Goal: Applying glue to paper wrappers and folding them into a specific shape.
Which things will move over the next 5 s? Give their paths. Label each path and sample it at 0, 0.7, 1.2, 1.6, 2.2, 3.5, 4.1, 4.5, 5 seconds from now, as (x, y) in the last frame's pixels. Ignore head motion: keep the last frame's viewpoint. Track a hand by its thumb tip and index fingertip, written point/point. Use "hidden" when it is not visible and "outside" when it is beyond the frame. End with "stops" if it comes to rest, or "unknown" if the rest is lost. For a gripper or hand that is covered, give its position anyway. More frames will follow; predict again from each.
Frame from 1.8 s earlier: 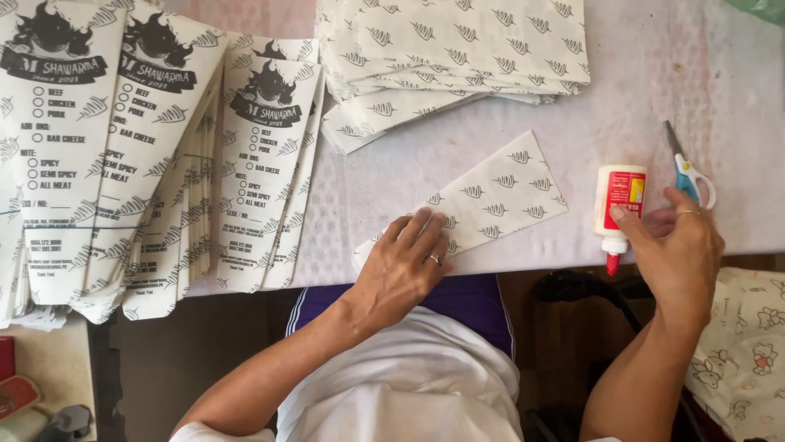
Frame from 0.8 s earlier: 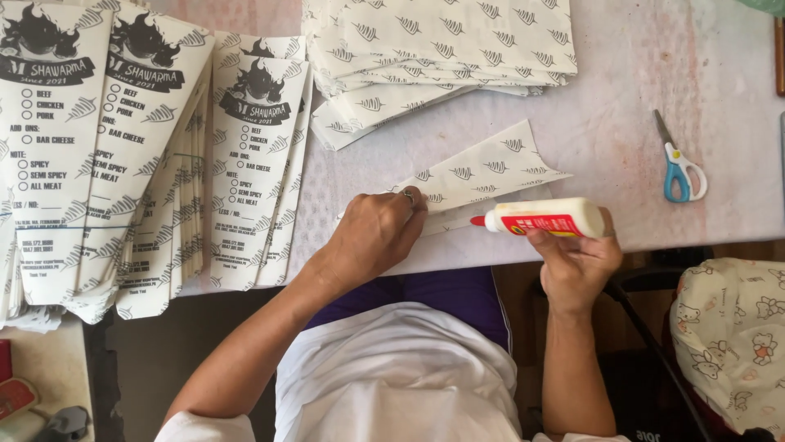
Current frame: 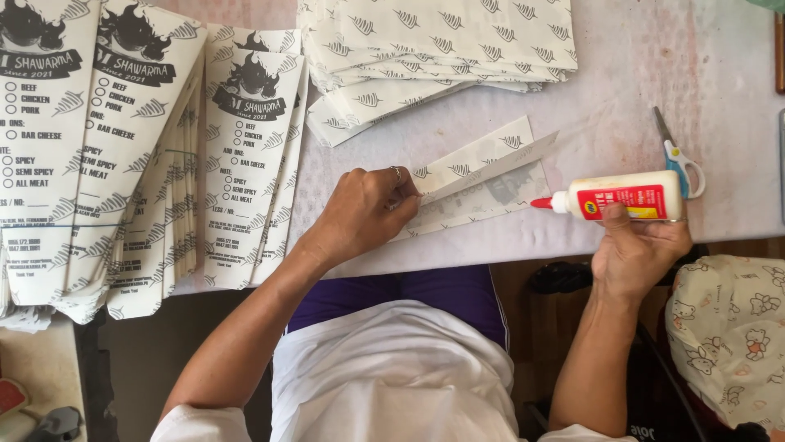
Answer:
white glue bottle with red nozzle: (619, 199) (460, 216) (463, 212) (616, 189) (617, 191) (617, 191) (628, 193) (658, 214) (633, 210)
printed shawarma paper wrapper: (454, 189) (447, 183) (441, 186) (447, 189) (449, 194) (244, 141) (241, 149) stops
printed shawarma paper wrapper: (444, 28) (444, 28) (444, 28) (444, 28) (444, 28) (467, 173) stops
left hand: (406, 199)/(407, 204) (406, 180)/(402, 188) (412, 199)/(408, 198) (417, 244)/(430, 224) (368, 259)/(361, 254) (240, 177)/(204, 149) (427, 206)/(434, 196) (419, 198)/(424, 208) (427, 212)/(418, 204)
right hand: (608, 201)/(647, 181) (452, 231)/(482, 206) (471, 224)/(493, 199) (633, 189)/(659, 155) (536, 233)/(576, 188) (484, 203)/(480, 192) (621, 190)/(633, 173) (647, 218)/(671, 207) (625, 218)/(676, 169)

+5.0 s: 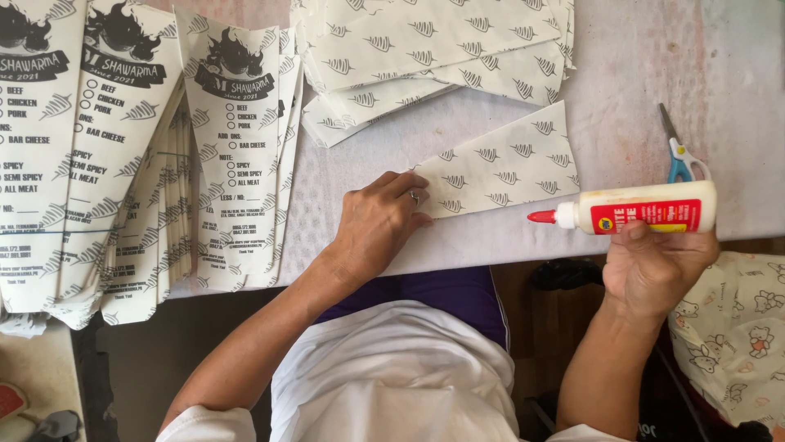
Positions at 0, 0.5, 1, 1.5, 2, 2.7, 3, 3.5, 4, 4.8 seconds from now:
white glue bottle with red nozzle: (638, 211) (563, 221) (545, 222) (612, 200) (665, 193) (483, 205) (432, 211) (637, 186) stops
left hand: (426, 212)/(417, 204) (420, 209)/(424, 214) (430, 214)/(426, 209) (414, 182)/(404, 191) (415, 179)/(404, 190) (408, 166)/(406, 168) (409, 164)/(407, 166) (425, 237)/(440, 205) (417, 244)/(431, 219) (445, 220)/(436, 173)
right hand: (629, 220)/(682, 168) (553, 226)/(587, 217) (531, 229)/(572, 212) (596, 201)/(640, 197) (652, 188)/(696, 193) (472, 215)/(510, 195) (429, 221)/(462, 197) (642, 177)/(681, 143) (472, 249)/(492, 191) (456, 232)/(470, 161)

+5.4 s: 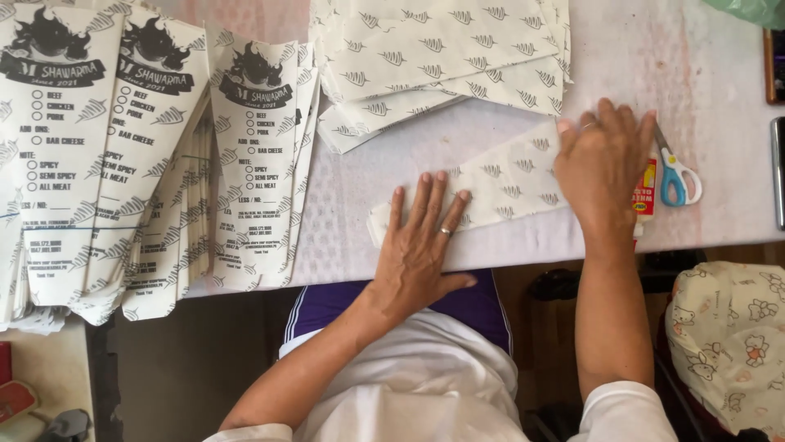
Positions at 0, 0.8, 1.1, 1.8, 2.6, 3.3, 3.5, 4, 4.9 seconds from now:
white glue bottle with red nozzle: (643, 192) (643, 192) (643, 192) (644, 190) (627, 197) (528, 201) (469, 205) (443, 193) (619, 177)
printed shawarma paper wrapper: (481, 188) (264, 158) (255, 161) stops
printed shawarma paper wrapper: (442, 47) (444, 51) (442, 184) (454, 178) (450, 174) (449, 169) (446, 170) (444, 162) (443, 177)
left hand: (473, 278)/(466, 192) (259, 219)/(237, 194) (309, 203)/(296, 184) (400, 205)/(408, 207) (398, 174)/(384, 186) (393, 169)/(377, 182) (390, 165)/(387, 172) (393, 173)/(392, 174) (376, 226)/(381, 221)
right hand: (561, 125)/(586, 106) (470, 72)/(464, 73) (458, 207)/(453, 196) (634, 187)/(649, 180) (619, 198)/(663, 183) (527, 210)/(558, 195) (460, 214)/(491, 195) (451, 202)/(478, 176) (518, 197)/(512, 196)

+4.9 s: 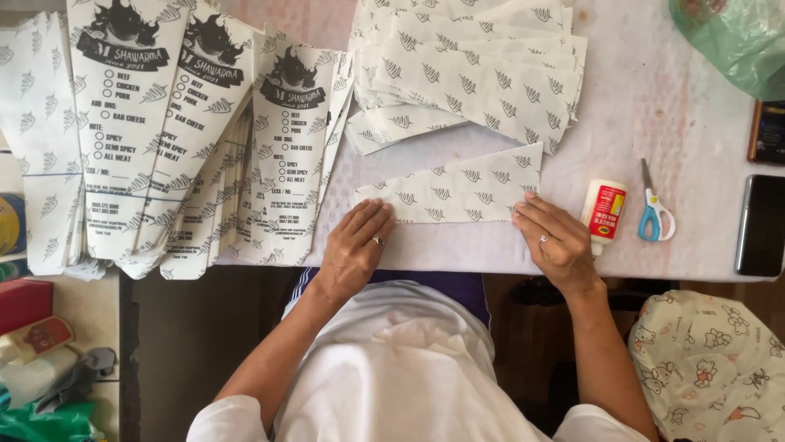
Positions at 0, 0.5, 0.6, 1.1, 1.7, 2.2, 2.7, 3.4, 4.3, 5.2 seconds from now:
white glue bottle with red nozzle: (602, 214) (602, 214) (602, 214) (602, 214) (602, 214) (602, 214) (602, 214) (602, 214) (607, 206) (620, 226)
printed shawarma paper wrapper: (454, 192) (455, 192) (455, 191) (452, 191) (449, 191) (452, 191) (462, 187) (396, 194) (321, 139) (306, 165)
printed shawarma paper wrapper: (481, 83) (481, 83) (481, 83) (481, 83) (481, 83) (481, 83) (479, 77) (498, 126) (465, 201) (465, 201)
left hand: (390, 225)/(394, 221) (390, 226)/(395, 220) (390, 225)/(395, 218) (409, 245)/(417, 219) (414, 234)/(412, 224) (396, 211)/(390, 201) (427, 220)/(404, 169) (338, 217)/(340, 215) (321, 186)/(330, 198) (322, 203)/(334, 199)
right hand: (516, 216)/(511, 215) (516, 215)/(515, 215) (516, 214)/(514, 214) (490, 249)/(507, 204) (480, 188)/(510, 145) (485, 194)/(522, 144) (505, 128)/(507, 100) (537, 158)/(528, 147) (578, 206)/(580, 202) (602, 219)/(633, 205)

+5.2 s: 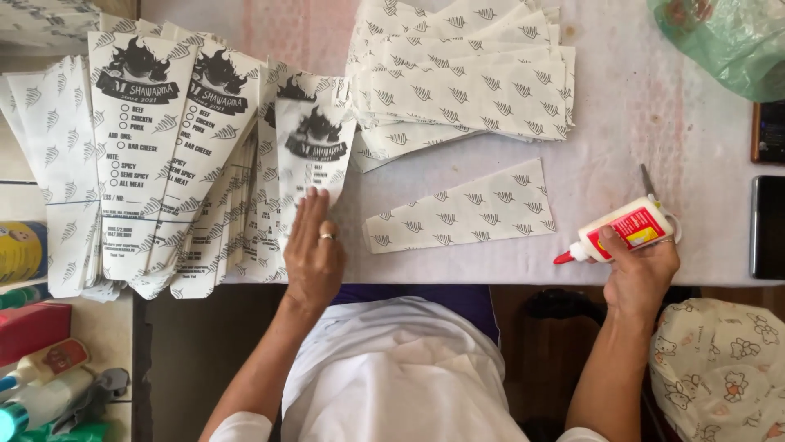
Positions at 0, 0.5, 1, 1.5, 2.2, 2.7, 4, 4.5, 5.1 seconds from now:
white glue bottle with red nozzle: (622, 232) (627, 231) (585, 250) (570, 239) (574, 234) (450, 241) (615, 223) stops
printed shawarma paper wrapper: (309, 184) (291, 170) stops
left hand: (325, 220)/(336, 216) (445, 245)/(437, 232) (437, 239)/(439, 232) (432, 217)/(428, 216) (431, 207)/(422, 210) (427, 201)/(425, 202) (402, 227)/(409, 227) (406, 233)/(417, 224) (428, 248)/(428, 243)
right hand: (604, 226)/(634, 211) (628, 231)/(648, 210) (586, 258)/(614, 249) (563, 242)/(598, 239) (571, 237)/(602, 237) (443, 249)/(469, 235) (520, 231)/(517, 232) (520, 230)/(517, 230) (443, 226)/(440, 214)

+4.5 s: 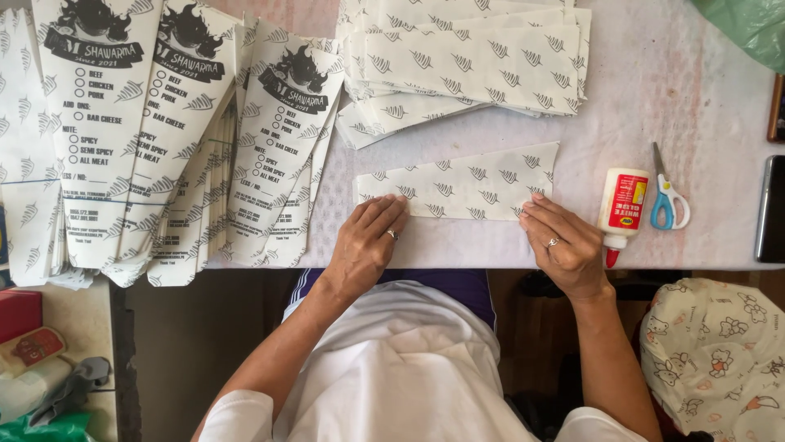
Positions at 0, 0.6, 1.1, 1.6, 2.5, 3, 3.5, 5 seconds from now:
printed shawarma paper wrapper: (459, 188) (457, 184) (461, 183) (453, 187) (422, 197) (282, 151) (283, 149) (297, 148)
printed shawarma paper wrapper: (472, 64) (472, 64) (472, 64) (472, 64) (472, 64) (472, 64) (472, 64) (440, 171)
left hand: (401, 218)/(413, 208) (424, 233)/(424, 228) (455, 183)/(450, 168) (384, 206)/(377, 170) (344, 239)/(343, 243) (237, 162)/(217, 136) (186, 127)/(132, 66) (418, 205)/(433, 187)
right hand: (522, 215)/(519, 214) (440, 209)/(437, 197) (484, 209)/(510, 147) (448, 222)/(499, 146) (550, 124)/(531, 105) (290, 184)/(272, 151) (272, 188)/(261, 146) (623, 201)/(663, 190)

